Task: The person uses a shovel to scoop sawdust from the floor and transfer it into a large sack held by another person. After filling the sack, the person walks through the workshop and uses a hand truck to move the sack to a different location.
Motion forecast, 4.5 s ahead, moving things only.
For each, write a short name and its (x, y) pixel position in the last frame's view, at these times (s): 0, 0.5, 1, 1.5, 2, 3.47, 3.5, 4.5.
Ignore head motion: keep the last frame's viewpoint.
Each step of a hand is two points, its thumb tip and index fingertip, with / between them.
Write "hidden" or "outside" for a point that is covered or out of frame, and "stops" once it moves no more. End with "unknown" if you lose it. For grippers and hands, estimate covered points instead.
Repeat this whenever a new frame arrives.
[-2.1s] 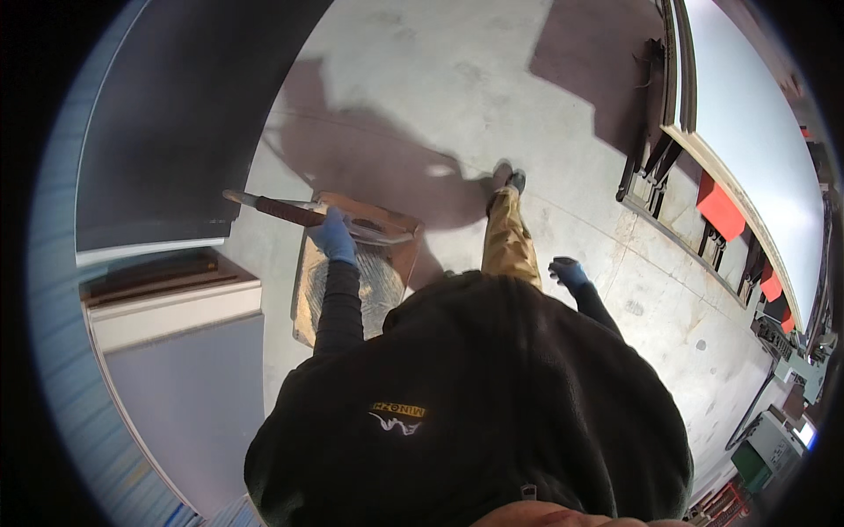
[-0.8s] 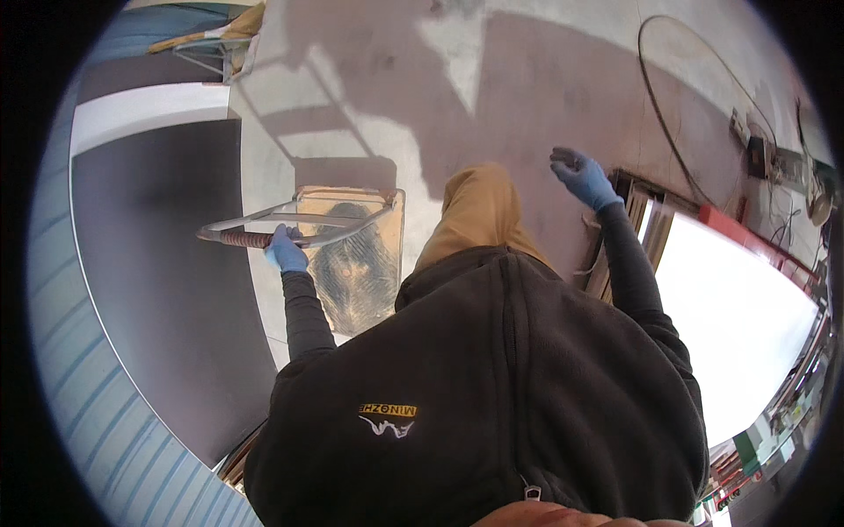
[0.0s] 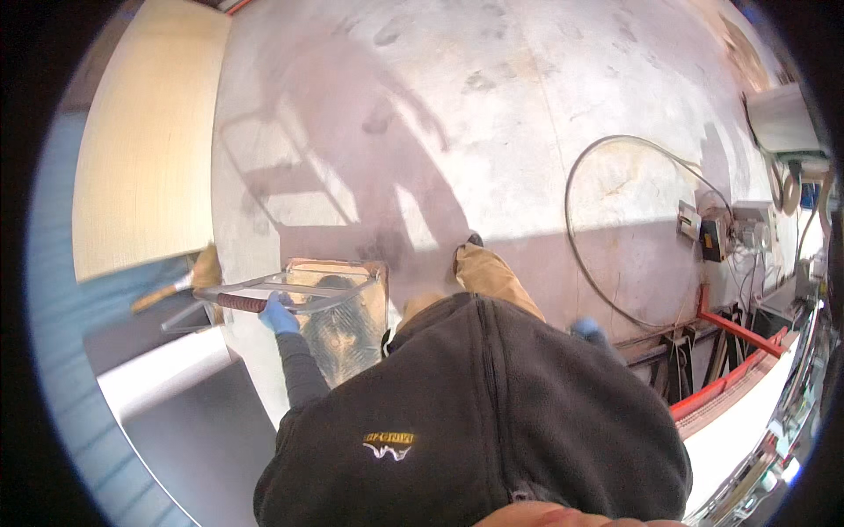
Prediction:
platform cart with metal handle: (332, 310) (386, 72) outside outside outside hidden hidden hidden
left hand: (276, 291)/(279, 296) (346, 38)/(339, 46) outside outside outside unknown
right hand: (566, 322)/(570, 318) (597, 82)/(600, 88) (619, 47)/(621, 55) outside (659, 1)/(661, 7) unknown

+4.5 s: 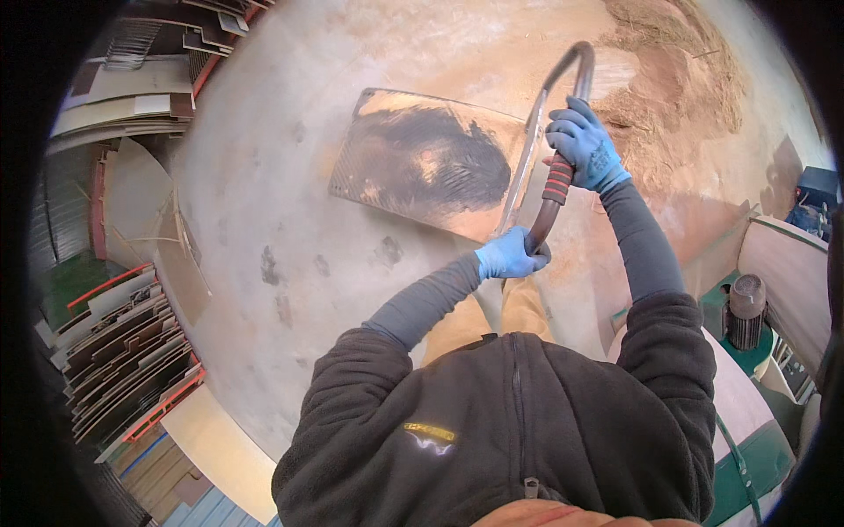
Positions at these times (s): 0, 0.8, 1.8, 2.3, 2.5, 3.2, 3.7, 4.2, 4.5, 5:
platform cart with metal handle: (442, 165) (540, 83) (524, 88) (543, 82) (565, 79) (560, 88) (545, 77) (472, 15) (390, 8) outside
left hand: (545, 262)/(541, 263) (637, 180)/(635, 174) (616, 251)/(617, 252) (616, 242)/(614, 238) (599, 208)/(601, 203) (582, 224)/(582, 226) (602, 234)/(603, 232) (396, 26)/(398, 6) (289, 99)/(281, 90) (285, 170)/(287, 173)
right hand: (552, 160)/(554, 143) (655, 197)/(663, 192) (601, 253)/(604, 249) (607, 245)/(612, 243) (599, 227)/(605, 221) (583, 237)/(594, 231) (592, 244)/(599, 238) (448, 82)/(462, 76) (379, 29)/(383, 26) outside

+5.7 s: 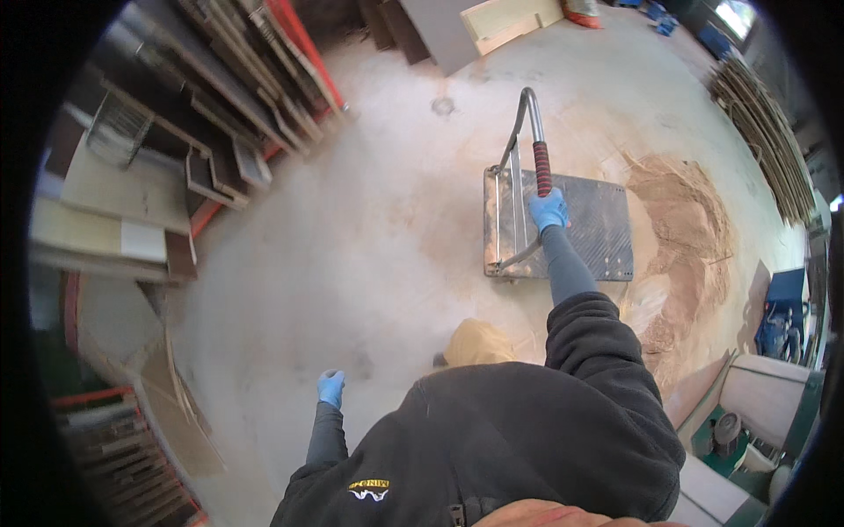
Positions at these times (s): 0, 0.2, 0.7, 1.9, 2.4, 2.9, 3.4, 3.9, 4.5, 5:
platform cart with metal handle: (547, 227) (553, 211) (568, 169) (603, 112) (619, 91) (638, 78) (653, 62) (663, 51) (672, 39) (675, 45)
left hand: (344, 370)/(342, 368) (339, 292)/(339, 291) (324, 170)/(325, 175) outside outside outside outside outside outside/(687, 3) (692, 8)/(693, 9)
right hand: (536, 194)/(547, 197) (528, 153)/(538, 158) (547, 73)/(555, 81) (618, 27)/(620, 31) (640, 22)/(641, 26) (662, 24)/(664, 27) (677, 17)/(678, 21) (684, 12)/(684, 15) (673, 6)/(672, 9) outside/(653, 0)

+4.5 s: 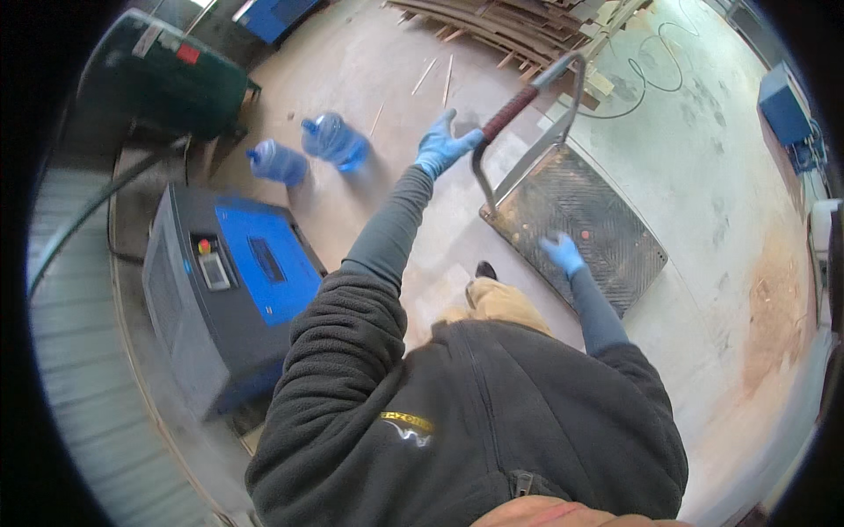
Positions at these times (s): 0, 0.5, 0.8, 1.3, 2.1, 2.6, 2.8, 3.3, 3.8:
platform cart with metal handle: (564, 221) (501, 172) (487, 157) (454, 151) stops
left hand: (474, 132)/(447, 111) (387, 71)/(382, 65) (363, 58)/(359, 50) (433, 93)/(420, 78) (585, 180)/(581, 181) (592, 124)/(586, 124) (631, 68)/(625, 64) outside outside
right hand: (540, 239)/(545, 239) (553, 326)/(556, 332) (534, 312)/(534, 316) (519, 266)/(521, 272) (702, 246)/(691, 239) (698, 255)/(694, 259) (705, 264)/(703, 269) (718, 147)/(716, 153) (708, 105)/(706, 113)

